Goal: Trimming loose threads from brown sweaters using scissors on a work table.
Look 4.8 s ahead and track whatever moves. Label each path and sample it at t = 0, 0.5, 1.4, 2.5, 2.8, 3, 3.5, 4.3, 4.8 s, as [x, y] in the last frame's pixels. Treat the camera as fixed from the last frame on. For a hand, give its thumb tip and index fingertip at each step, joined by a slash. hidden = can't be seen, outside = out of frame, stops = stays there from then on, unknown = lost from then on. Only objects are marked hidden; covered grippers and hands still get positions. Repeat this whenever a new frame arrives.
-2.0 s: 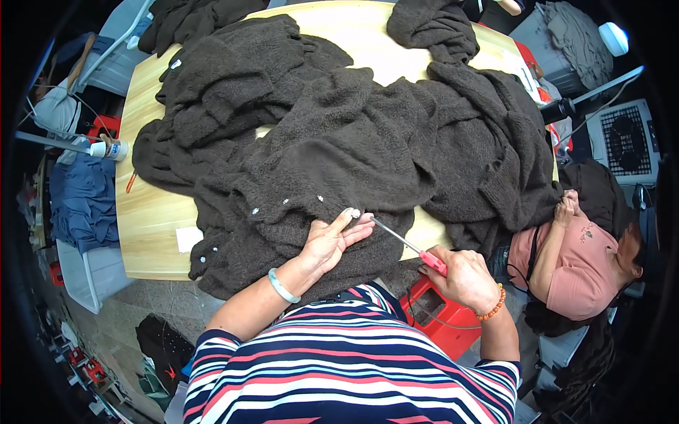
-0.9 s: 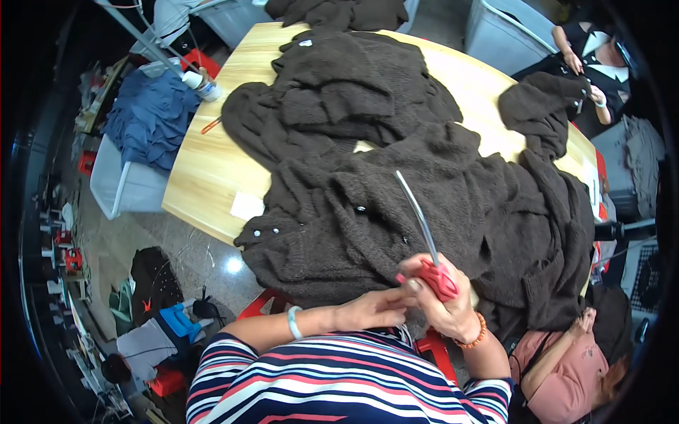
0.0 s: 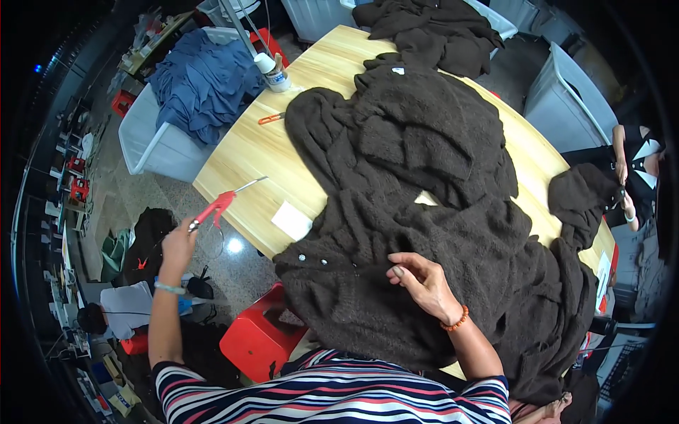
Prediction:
red air blow gun with metal nozzle: [221, 204] [280, 171] [313, 165] stops
dark brown buttoned cardigan: [446, 265] [446, 265] [442, 271] [469, 275] [458, 272] [453, 265] [455, 263] [457, 262] [463, 259]
left hand: [194, 231]/[189, 218] [259, 198]/[258, 186] [347, 204]/[352, 173] [426, 351]/[429, 345] [381, 318]/[383, 316] [410, 300]/[413, 298] [420, 286]/[421, 287] [436, 263]/[429, 265] [438, 238]/[434, 241]
right hand: [397, 269]/[390, 258] [418, 268]/[416, 260] [453, 319]/[465, 299] [439, 362]/[450, 335] [487, 375]/[493, 364] [500, 347]/[509, 336] [431, 294]/[427, 289] [427, 303]/[433, 296] [426, 305]/[434, 295]

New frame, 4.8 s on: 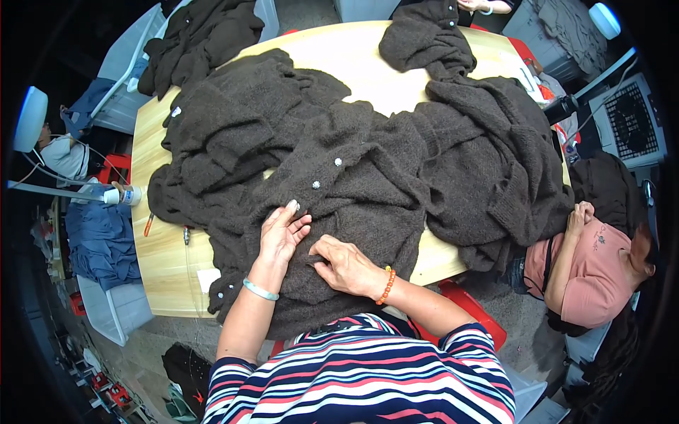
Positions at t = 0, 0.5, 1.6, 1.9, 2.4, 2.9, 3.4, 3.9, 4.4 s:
dark brown buttoned cardigan: [345, 191] [338, 200] [320, 219] [334, 219] [340, 216] [330, 214] [332, 212] [327, 214] [327, 216]
left hand: [291, 203]/[293, 207] [303, 251]/[304, 259] [289, 281]/[283, 289] [281, 288]/[278, 272] [276, 270]/[277, 269] [285, 270]/[288, 268] [290, 281]/[289, 270] [283, 274]/[285, 270] [284, 271]/[286, 268]
right hand: [318, 266]/[315, 253] [318, 275]/[311, 265] [297, 296]/[292, 280] [293, 289]/[293, 273] [291, 283]/[290, 270] [298, 277]/[298, 268] [299, 281]/[298, 266] [297, 283]/[297, 269] [303, 277]/[298, 266]

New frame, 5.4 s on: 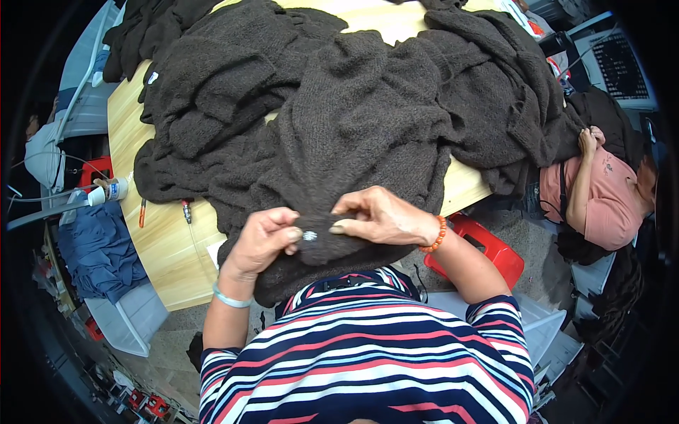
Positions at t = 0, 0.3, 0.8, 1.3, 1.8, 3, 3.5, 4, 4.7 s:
left hand: [298, 232]/[300, 226] [299, 215]/[297, 192] [339, 232]/[330, 231] [313, 189]/[317, 179] [331, 195]/[331, 191] [336, 214]/[340, 201] [326, 215]/[333, 209] [323, 223]/[330, 220] [356, 230]/[359, 209]
right hand: [340, 227]/[340, 220] [359, 218]/[354, 206] [351, 213]/[350, 217] [348, 226]/[343, 215] [346, 222]/[343, 213] [349, 216]/[347, 203] [353, 220]/[345, 211] [351, 228]/[344, 223] [368, 226]/[364, 213]

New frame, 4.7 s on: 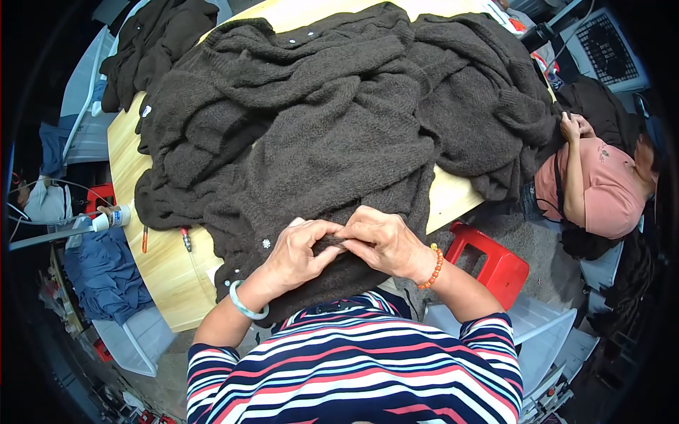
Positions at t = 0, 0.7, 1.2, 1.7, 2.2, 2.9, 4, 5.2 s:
dark brown buttoned cardigan: [334, 175] [338, 175] [340, 172] [341, 171] [338, 163] [336, 160] [338, 179] [338, 184]
left hand: [337, 250]/[338, 229] [326, 236]/[323, 223] [320, 240]/[328, 231] [304, 192]/[308, 178] [311, 198]/[313, 194] [330, 216]/[333, 217] [329, 228]/[329, 224] [331, 237]/[333, 231]
right hand: [347, 245]/[342, 233] [353, 227]/[346, 212] [351, 237]/[348, 230] [338, 236]/[341, 232] [339, 234]/[338, 227] [342, 233]/[339, 222] [352, 231]/[344, 222] [351, 243]/[347, 236]

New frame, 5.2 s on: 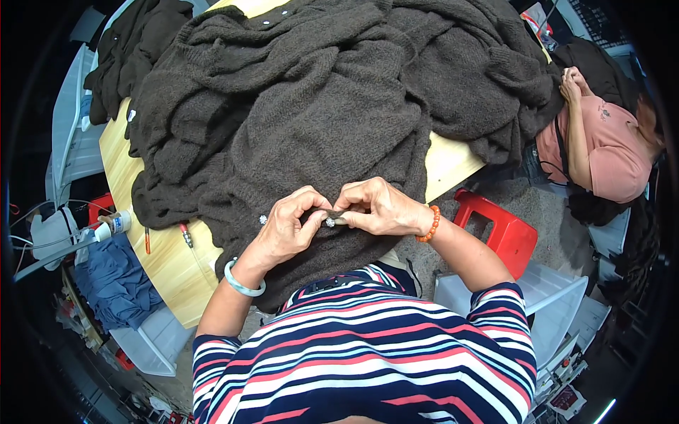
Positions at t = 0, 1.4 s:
dark brown buttoned cardigan: [324, 159] [321, 145]
left hand: [322, 215]/[323, 208] [328, 225]/[327, 182]

